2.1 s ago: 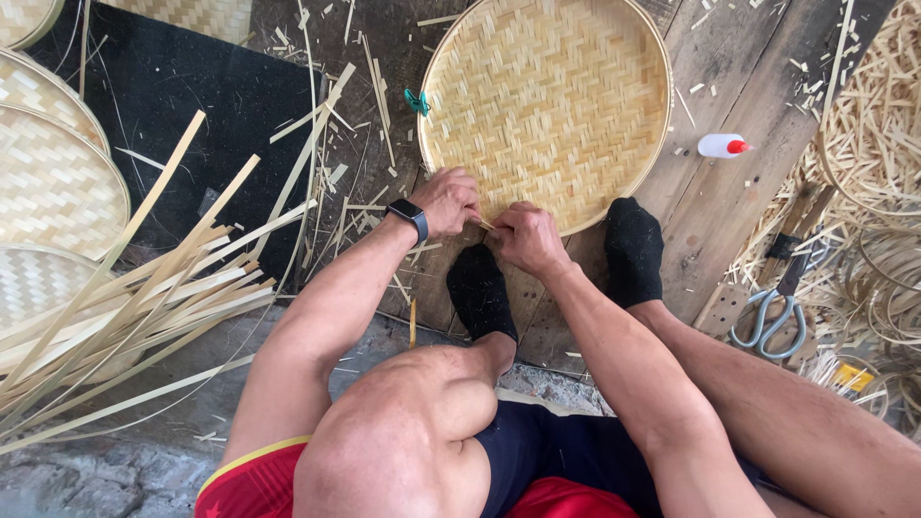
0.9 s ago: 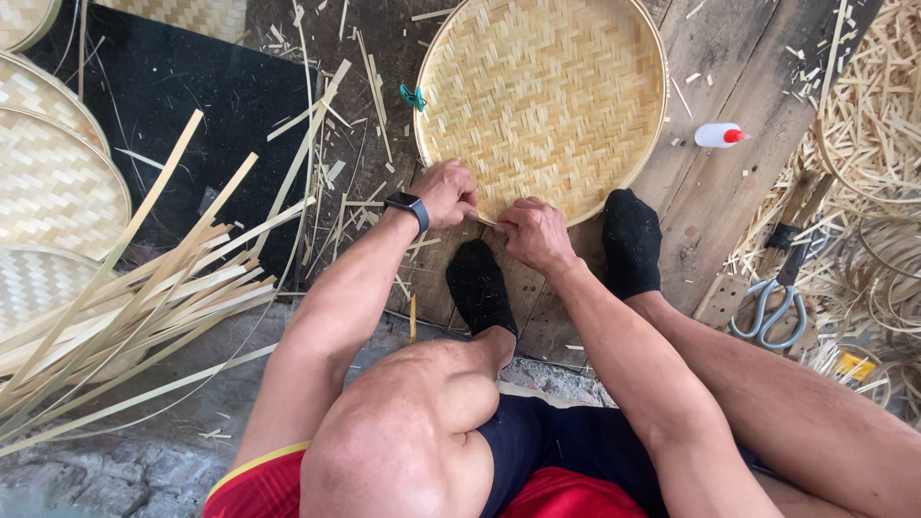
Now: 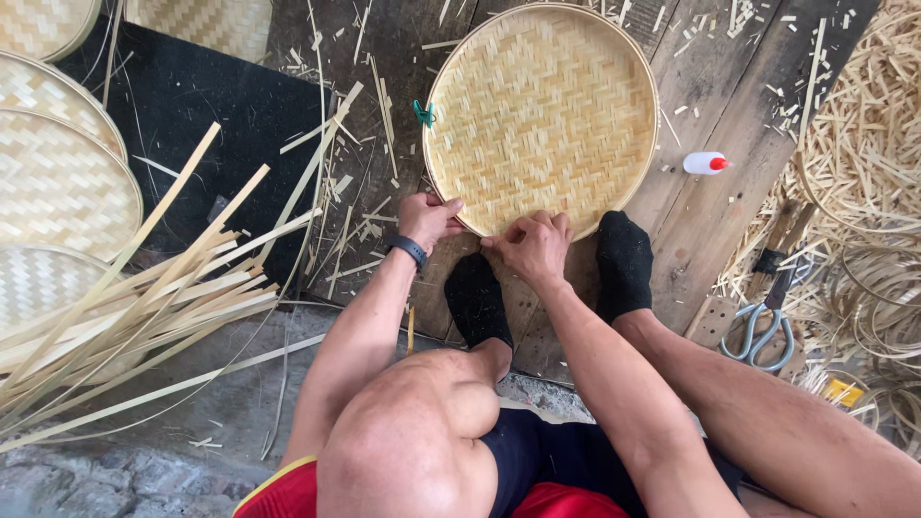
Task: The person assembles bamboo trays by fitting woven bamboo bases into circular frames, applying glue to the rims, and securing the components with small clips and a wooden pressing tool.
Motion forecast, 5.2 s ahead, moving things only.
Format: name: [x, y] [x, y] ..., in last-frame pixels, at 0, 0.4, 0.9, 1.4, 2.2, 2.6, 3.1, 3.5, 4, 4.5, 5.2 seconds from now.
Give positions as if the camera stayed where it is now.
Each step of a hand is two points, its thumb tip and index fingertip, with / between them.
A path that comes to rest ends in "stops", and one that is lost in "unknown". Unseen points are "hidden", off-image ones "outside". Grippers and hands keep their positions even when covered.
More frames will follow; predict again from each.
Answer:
round woven bamboo tray with rim: [541, 124] [540, 125] [530, 122] [525, 123] [631, 252] [684, 267] [636, 191] [561, 177] [532, 137] [551, 128] [550, 140]
small green clip: [423, 114] [423, 114] [421, 75] [431, 53] [527, 246] [562, 180] [603, 101] [556, 75] [549, 7] outside [661, 37]
white glue bottle with red cap: [705, 163] [705, 163] [705, 163] [705, 163] [705, 163] [705, 163] [705, 163] [705, 163] [761, 128] [820, 124] [820, 124]
left hand: [459, 197]/[454, 200] [452, 190]/[449, 193] [461, 212]/[460, 215] [457, 203]/[432, 186] [634, 282]/[616, 268] [617, 287]/[614, 255] [555, 271]/[553, 283] [512, 274]/[520, 253] [533, 257]/[538, 252] [554, 256]/[539, 250] [550, 259]/[537, 250]
right hand: [485, 242]/[512, 240] [490, 239]/[511, 234] [502, 249]/[522, 242] [546, 244]/[546, 231] [662, 217]/[683, 256] [860, 237]/[885, 267] outside [700, 249]/[748, 206] [738, 130]/[763, 115] [578, 214]/[594, 213] [592, 214]/[604, 212]

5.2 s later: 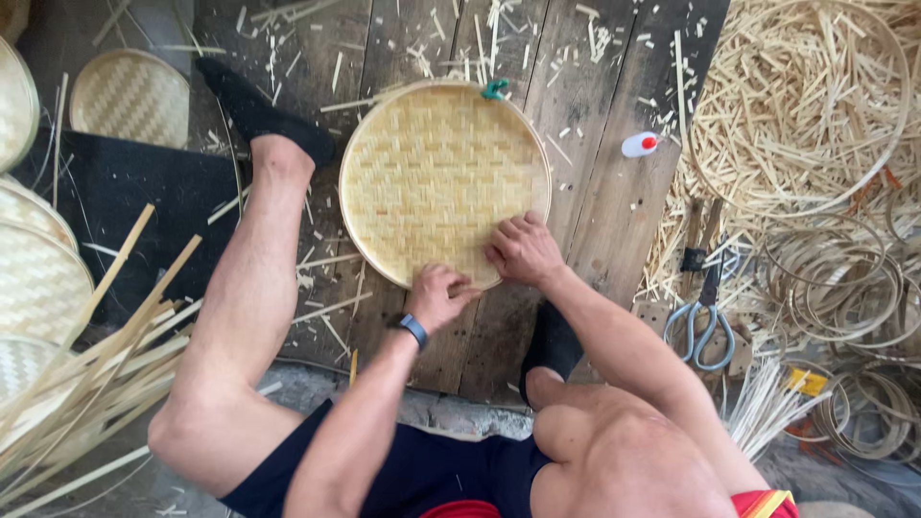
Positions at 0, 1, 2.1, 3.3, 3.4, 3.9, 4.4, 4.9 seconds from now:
round woven bamboo tray with rim: [445, 187] [442, 182] [450, 167] [463, 190] [464, 200] [450, 178] [449, 185] [453, 168]
small green clip: [495, 91] [544, 226] [614, 190] stops
left hand: [472, 293]/[460, 286] [456, 293]/[465, 284] [480, 285]/[465, 282] [473, 305]/[459, 301] [472, 306]/[456, 302] [438, 280]/[440, 268] [481, 285]/[469, 285] [474, 280]/[463, 270]
right hand: [490, 247]/[501, 244] [537, 240]/[534, 219] [482, 233]/[500, 231] [481, 257]/[493, 260] [484, 259]/[496, 261] [528, 233]/[535, 232] [488, 242]/[497, 237] [496, 231]/[507, 229]

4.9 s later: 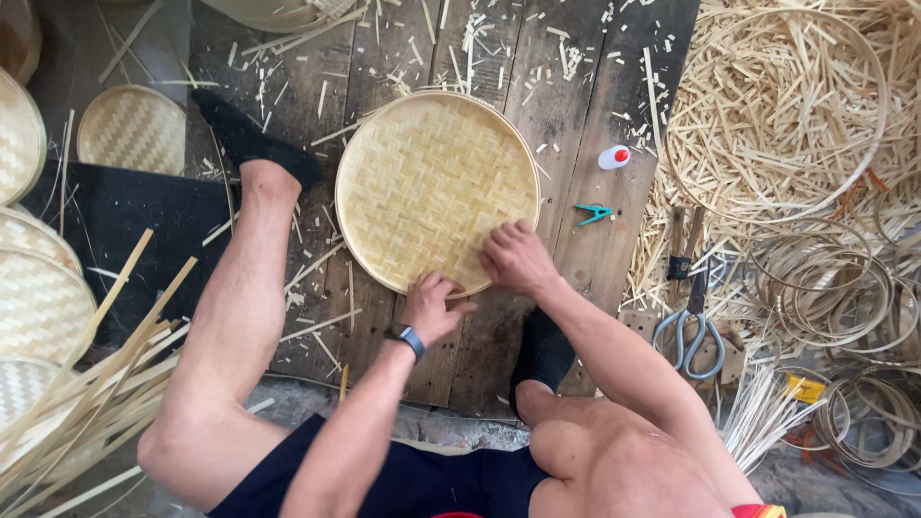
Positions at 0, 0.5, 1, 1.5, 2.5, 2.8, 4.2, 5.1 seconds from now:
round woven bamboo tray with rim: [437, 194] [442, 185] [430, 166] [452, 180] [442, 187] [439, 194] [452, 241] [449, 238]
left hand: [463, 303]/[453, 292] [454, 289]/[443, 289] [468, 271]/[452, 273] [465, 292]/[456, 284] [472, 297]/[472, 288] [419, 287]/[397, 270] [379, 268]/[357, 269] [413, 161]/[392, 156]
right hand: [480, 255]/[492, 253] [482, 267]/[491, 255] [490, 265]/[500, 252] [483, 271]/[498, 256] [551, 218]/[556, 220] [523, 223]/[536, 210] [536, 217]/[555, 229] [518, 228]/[543, 203]

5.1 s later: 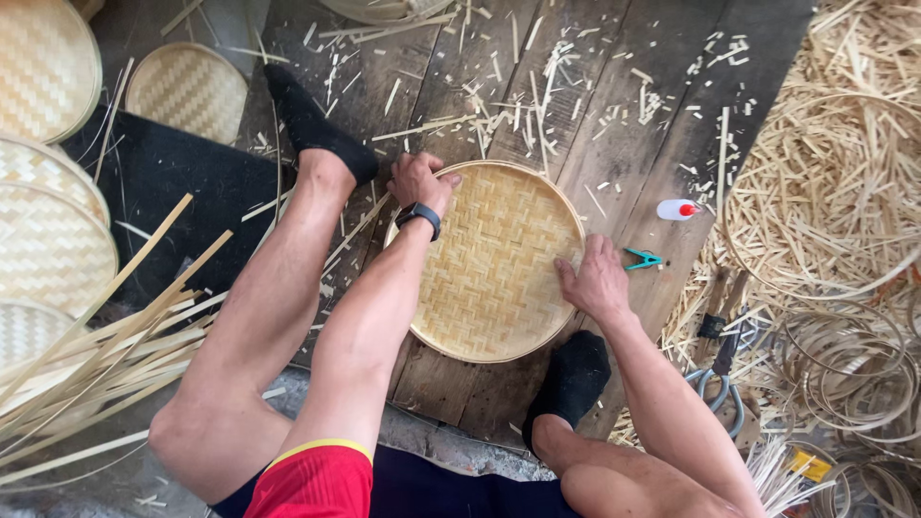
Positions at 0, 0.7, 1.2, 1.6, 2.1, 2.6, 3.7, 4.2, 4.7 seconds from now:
round woven bamboo tray with rim: [486, 260] [498, 273] [505, 374] [511, 293] [503, 290] [478, 247] [463, 203] [488, 253] [482, 254]
left hand: [462, 177]/[441, 168] [483, 199]/[466, 176] [565, 313]/[564, 300] [388, 232]/[399, 216] [377, 244]/[387, 234] [496, 350]/[513, 336] [490, 314]/[476, 305] [395, 273]/[368, 252] [392, 277]/[383, 262]
right hand: [559, 262]/[588, 242] [597, 252]/[597, 233] [601, 327]/[609, 307] [638, 321]/[631, 288] [630, 303]/[623, 282] [593, 316]/[590, 307] [524, 256]/[527, 258] [583, 263]/[599, 255] [575, 262]/[586, 257]

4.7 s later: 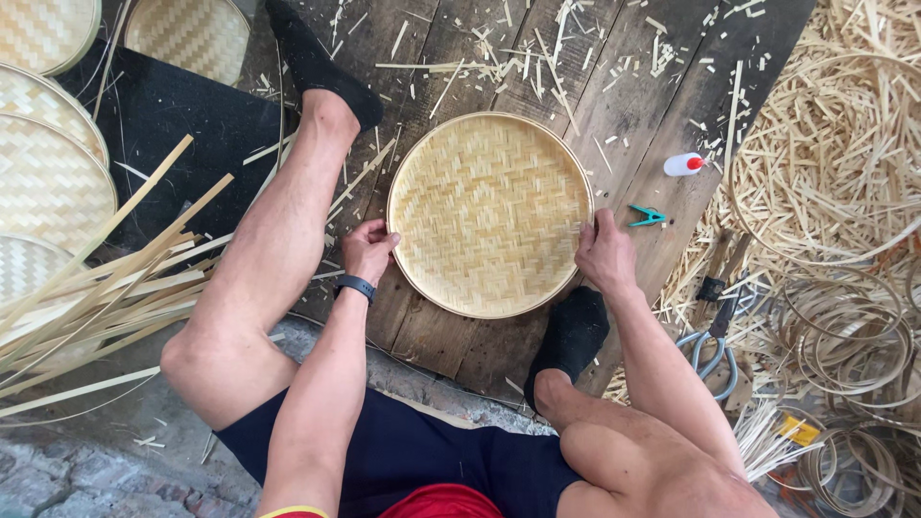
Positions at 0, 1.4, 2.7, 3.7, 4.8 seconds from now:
round woven bamboo tray with rim: [491, 214] [500, 141] [507, 152] [564, 237] hidden
left hand: [398, 236]/[390, 221] [494, 260]/[485, 253] [489, 239]/[468, 223] [449, 222]/[458, 211] [436, 129]/[427, 113]
right hand: [584, 224]/[596, 220] [521, 262]/[539, 245] [549, 248]/[568, 230] [684, 286]/[667, 278] [589, 353]/[585, 350]

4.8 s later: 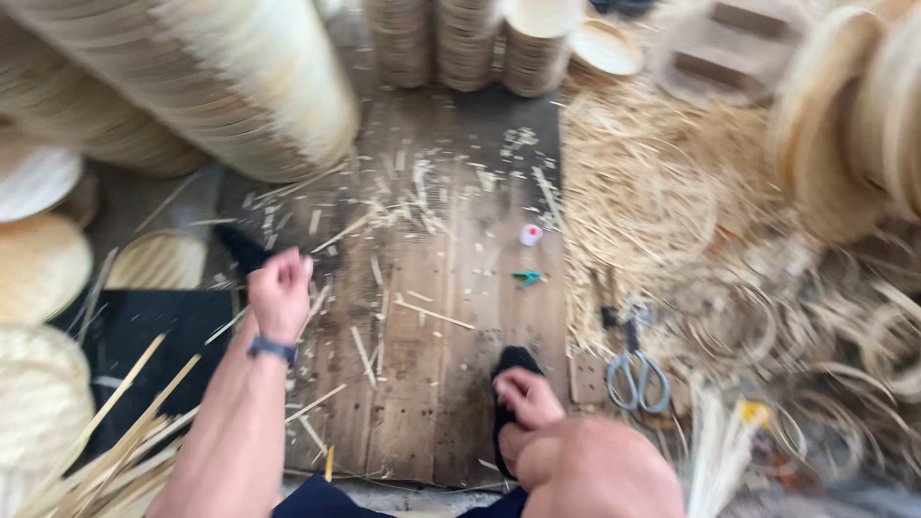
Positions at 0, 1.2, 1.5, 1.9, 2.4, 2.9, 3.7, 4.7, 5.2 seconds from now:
small green clip: [528, 278] [528, 278] [528, 278] [528, 278] [528, 278] [528, 278] [528, 278] [482, 246] [430, 222]
round woven bamboo base: hidden hidden [350, 79] [408, 238] [430, 303] stops
large thin bamboo hoop: [648, 197] [648, 197] [628, 184] [702, 215] [452, 345] [441, 331] [442, 333] [450, 332] [450, 332]
left hand: [307, 263]/[299, 256] [224, 226]/[262, 225] [323, 217]/[324, 189] [406, 319]/[420, 306] [440, 388]/[436, 370] [378, 263]/[365, 241] [402, 244]/[399, 239] stops
right hand: [503, 380]/[502, 381] [623, 253]/[632, 250] [637, 244]/[644, 243] [662, 231]/[667, 224] [514, 276]/[515, 272] [498, 265]/[499, 262] [493, 262]/[492, 252] [481, 256]/[488, 239] [437, 235]/[443, 214]

